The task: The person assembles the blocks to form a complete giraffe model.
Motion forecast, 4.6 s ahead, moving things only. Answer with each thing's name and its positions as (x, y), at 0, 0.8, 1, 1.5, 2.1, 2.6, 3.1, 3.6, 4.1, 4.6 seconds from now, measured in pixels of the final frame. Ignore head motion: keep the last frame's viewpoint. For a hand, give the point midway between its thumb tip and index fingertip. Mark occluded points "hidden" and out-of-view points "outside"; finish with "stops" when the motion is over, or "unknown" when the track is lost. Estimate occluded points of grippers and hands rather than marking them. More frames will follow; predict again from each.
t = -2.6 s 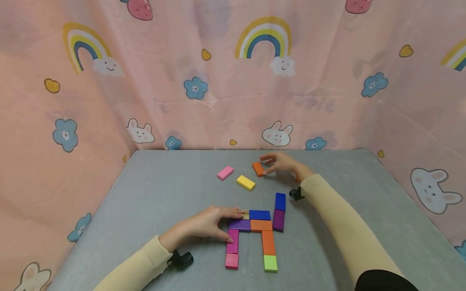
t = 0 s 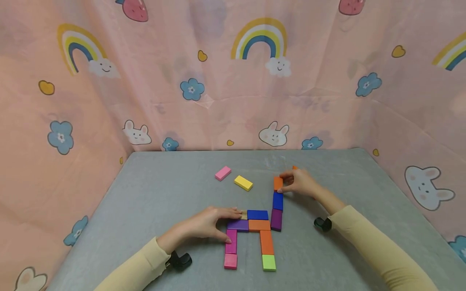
right hand: (284, 183) (285, 183) (286, 183) (285, 183) (285, 183) (283, 170) (260, 172) (250, 178) stops

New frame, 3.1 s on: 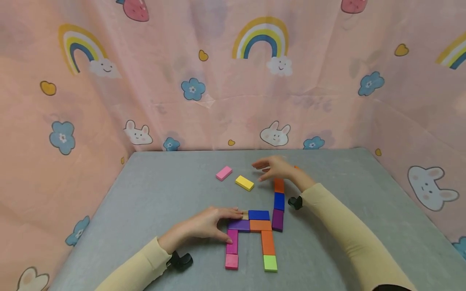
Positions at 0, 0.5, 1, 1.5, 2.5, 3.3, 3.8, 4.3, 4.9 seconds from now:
yellow rectangular block: (245, 183) (245, 183) (244, 183) (245, 183) (272, 170) (279, 171) stops
right hand: (261, 172) (252, 178) (250, 181) (251, 181) (277, 169) (284, 169) stops

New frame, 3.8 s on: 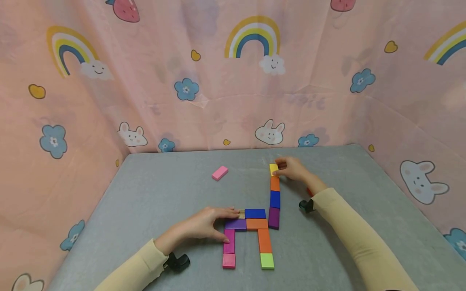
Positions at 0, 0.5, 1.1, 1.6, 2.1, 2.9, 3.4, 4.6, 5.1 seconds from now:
small red block: (309, 192) (309, 192) (309, 192) (309, 192) (309, 192) (309, 192) (309, 192) (314, 190) (312, 182)
right hand: (280, 166) (281, 166) (280, 166) (282, 166) (283, 168) (288, 164) (308, 170) (319, 190) (317, 181)

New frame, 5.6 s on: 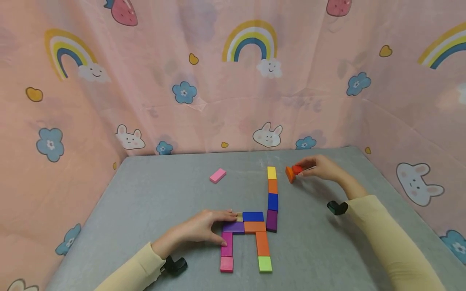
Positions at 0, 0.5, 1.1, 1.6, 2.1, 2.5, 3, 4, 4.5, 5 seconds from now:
small red block: (297, 170) (284, 162) (273, 159) (273, 162) stops
right hand: (303, 169) (289, 162) (278, 158) (278, 162) (279, 162) (278, 162) (279, 160) (298, 173) stops

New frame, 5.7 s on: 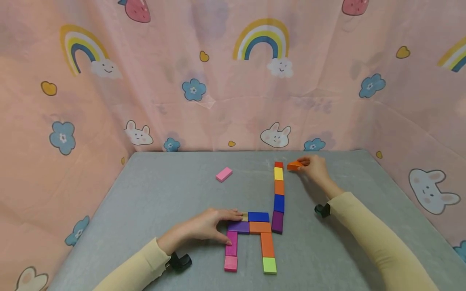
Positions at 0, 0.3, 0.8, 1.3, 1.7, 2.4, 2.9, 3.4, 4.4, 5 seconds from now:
light pink rectangular block: (224, 175) (224, 175) (224, 175) (224, 175) (224, 175) (224, 175) (224, 175) (224, 175) (224, 175) (217, 211)
right hand: (304, 164) (303, 163) (300, 163) (300, 165) (303, 161) (284, 199) (282, 203) stops

